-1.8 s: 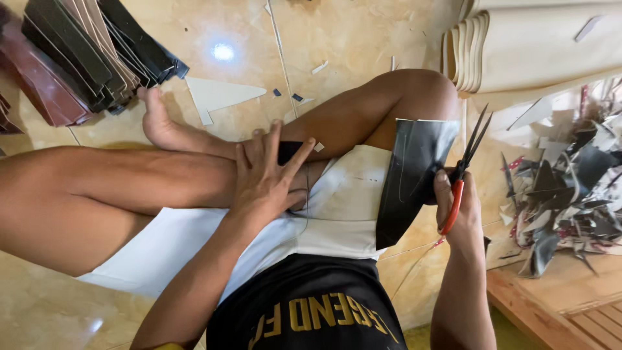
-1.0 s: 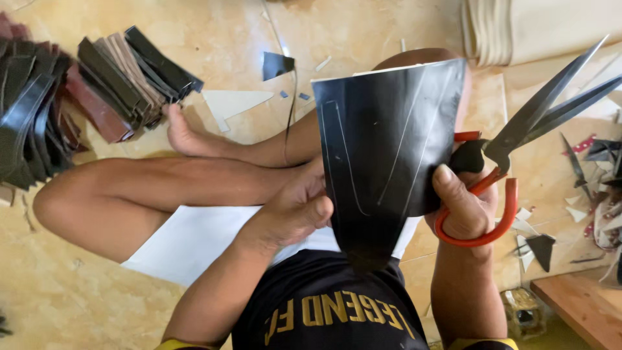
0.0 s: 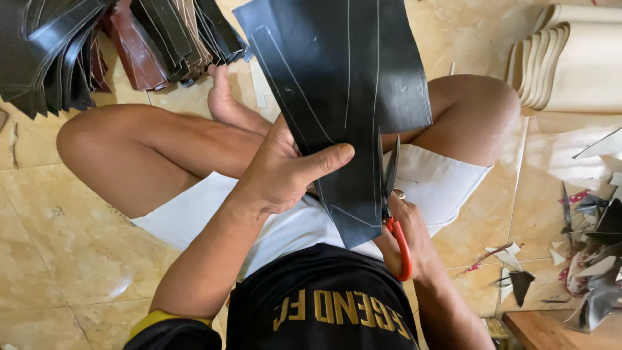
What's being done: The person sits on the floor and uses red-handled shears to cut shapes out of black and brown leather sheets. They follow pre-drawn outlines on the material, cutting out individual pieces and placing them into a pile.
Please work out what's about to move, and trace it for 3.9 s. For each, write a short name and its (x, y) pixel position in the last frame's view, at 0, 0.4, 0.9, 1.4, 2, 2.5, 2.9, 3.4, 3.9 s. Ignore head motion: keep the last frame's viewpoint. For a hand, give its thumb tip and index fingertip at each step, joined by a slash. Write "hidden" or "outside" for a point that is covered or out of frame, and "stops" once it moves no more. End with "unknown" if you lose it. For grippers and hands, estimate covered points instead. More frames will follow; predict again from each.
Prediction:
red-handled shears: (386, 206) (392, 191) (393, 186) (395, 169) (403, 160) (465, 167) (427, 163) (367, 200) (366, 188)
small black leather piece with outline: (335, 107) (352, 121) (356, 116) (362, 142) (363, 169) (312, 219) (361, 117) (325, 51) (364, 72)
left hand: (348, 150)/(350, 113) (366, 177)/(372, 160) (371, 181)/(377, 162) (357, 161)/(364, 138) (363, 180)/(373, 165) (308, 194)/(342, 163) (338, 148)/(316, 86) (318, 125)/(295, 40) (339, 166)/(335, 80)
right hand: (365, 220)/(366, 198) (364, 206)/(366, 178) (353, 211)/(363, 208) (363, 194)/(370, 183) (381, 171)/(381, 170) (423, 186)/(407, 184) (367, 171)/(363, 166) (348, 217)/(347, 211) (342, 203)/(347, 198)

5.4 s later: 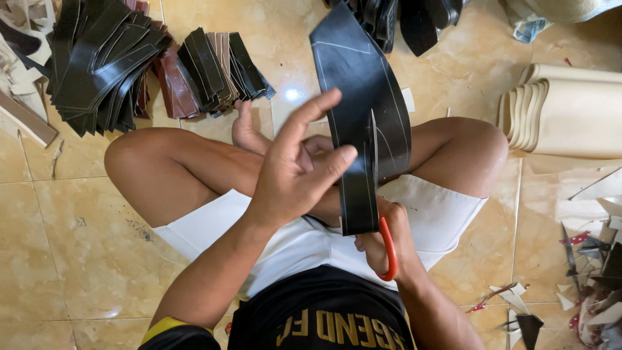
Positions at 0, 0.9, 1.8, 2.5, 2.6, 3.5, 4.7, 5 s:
red-handled shears: (377, 199) (385, 209) (387, 252) (398, 261) (398, 264) (377, 193) (439, 199) (439, 185)
small black leather piece with outline: (358, 112) (355, 167) (371, 180) (368, 187) (367, 192) (371, 221) (358, 216) (368, 194)
left hand: (354, 149)/(337, 79) (297, 169)/(281, 119) (347, 215)/(355, 147) (359, 218)/(347, 141) (357, 213)/(346, 140) (363, 186)/(362, 138) (345, 227)/(366, 168) (353, 203)/(369, 162)
right hand: (361, 226)/(358, 223) (386, 232)/(371, 234) (380, 280)/(363, 272) (367, 254)/(363, 237) (365, 254)/(362, 239) (357, 220)/(354, 210) (425, 214)/(406, 193) (394, 206)/(387, 206)

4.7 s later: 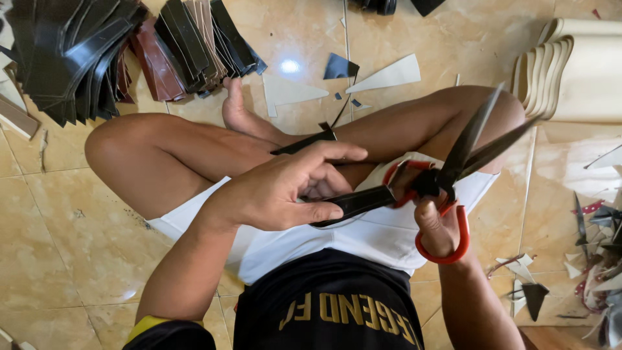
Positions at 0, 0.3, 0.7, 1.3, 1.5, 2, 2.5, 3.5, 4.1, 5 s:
red-handled shears: (443, 182) (443, 167) (457, 183) (434, 182) (417, 189) (373, 206) (375, 210) (381, 184) (374, 194) (388, 202)
small black leather piece with outline: (355, 204) (366, 179) (363, 189) (343, 128) (326, 111) (315, 93) (319, 98) (344, 149) (342, 169) (294, 101)
left hand: (341, 217)/(362, 151) (349, 190)/(365, 145) (340, 187)/(362, 157) (321, 157)/(340, 130) (355, 176)/(346, 146) (351, 154)/(335, 118) (346, 161)/(337, 113) (361, 166)/(356, 130) (352, 180)/(353, 170) (305, 126)/(300, 97)
right hand: (427, 200)/(407, 176) (394, 192)/(386, 190) (392, 202)/(424, 179) (379, 197)/(399, 191) (369, 203)/(386, 196) (355, 221)/(357, 205) (358, 220)/(360, 231) (361, 216)/(347, 204) (361, 215)/(363, 197) (370, 217)/(375, 217)

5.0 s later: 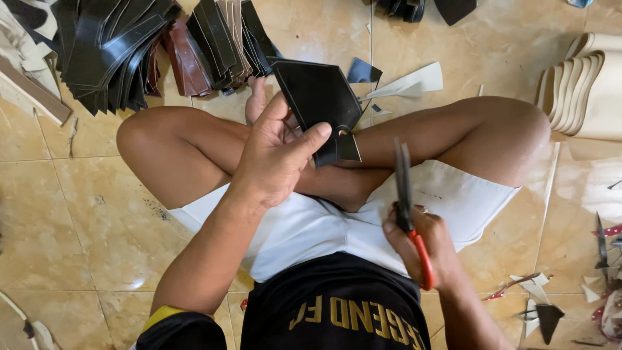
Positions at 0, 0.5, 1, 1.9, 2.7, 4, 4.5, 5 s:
red-handled shears: (404, 209) (380, 204) (386, 206) (415, 198) (500, 206) (479, 195) (463, 202) (477, 178)
small black leather piece with outline: (319, 102) (343, 111) (346, 113) (131, 68) hidden hidden hidden hidden
small black leather scrap: (363, 71) (363, 71) (363, 71) (363, 71) (363, 71) (399, 114) hidden hidden
white-backed wedge-shaped leather offcut: (413, 82) (413, 82) (413, 82) (413, 82) (413, 82) (424, 101) hidden hidden
left hand: (328, 128)/(326, 99) (340, 130)/(338, 121) (344, 136)/(343, 124) (133, 84)/(133, 73) (331, 157)/(343, 142) (377, 113)/(396, 106) (618, 83)/outside outside
right hand: (385, 223)/(390, 223) (368, 215)/(379, 224) (373, 224)/(380, 228) (401, 212)/(406, 214) (478, 199)/(476, 206) (461, 189)/(475, 217) (456, 185)/(466, 208) (460, 174)/(470, 196)

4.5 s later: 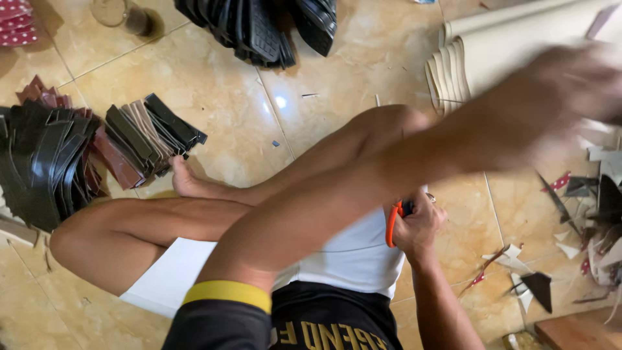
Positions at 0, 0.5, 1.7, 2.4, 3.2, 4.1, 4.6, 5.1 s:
red-handled shears: (400, 209) (412, 179) (397, 150) outside (354, 121) (288, 191) (308, 198) (364, 206)
large black leather sheet with outlines: hidden outside outside outside outside (177, 83) (170, 84) (298, 104)
left hand: (467, 66)/(469, 52) outside outside outside (135, 65)/outside (201, 138)/(198, 93) (195, 133)/(201, 98) (314, 168)/(325, 139)
right hand: (388, 195)/(407, 214) (394, 181)/(414, 198) (398, 145)/(413, 150) outside (336, 123)/(339, 127) (268, 217)/(279, 204) (291, 210)/(305, 225) (343, 226)/(348, 232)

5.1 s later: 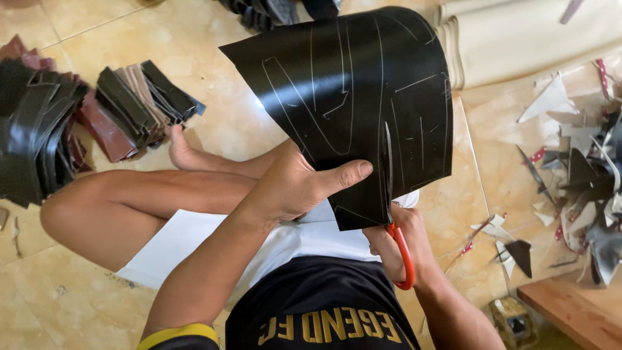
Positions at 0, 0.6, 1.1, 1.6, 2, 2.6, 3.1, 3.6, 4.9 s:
red-handled shears: (390, 206) (395, 256) (389, 249) (385, 251) (395, 230) (405, 222) (419, 223) (407, 240) (331, 193)
large black leather sheet with outlines: (350, 107) (375, 160) (368, 168) (370, 169) (374, 176) (384, 185) (387, 183) (301, 178) (288, 71)
left hand: (366, 170)/(374, 142) (376, 198)/(378, 168) (372, 207)/(376, 187) (359, 194)/(361, 181) (367, 210)/(373, 197) (368, 215)/(375, 195) (367, 223)/(377, 200) (256, 194)/(280, 147) (272, 149)/(268, 93)
right hand: (370, 226)/(373, 232) (383, 269)/(385, 281) (383, 269)/(378, 268) (382, 268)/(378, 285) (388, 247)/(375, 240) (391, 238)/(380, 232) (399, 239)/(391, 241) (413, 273)/(411, 265) (318, 219)/(321, 221)

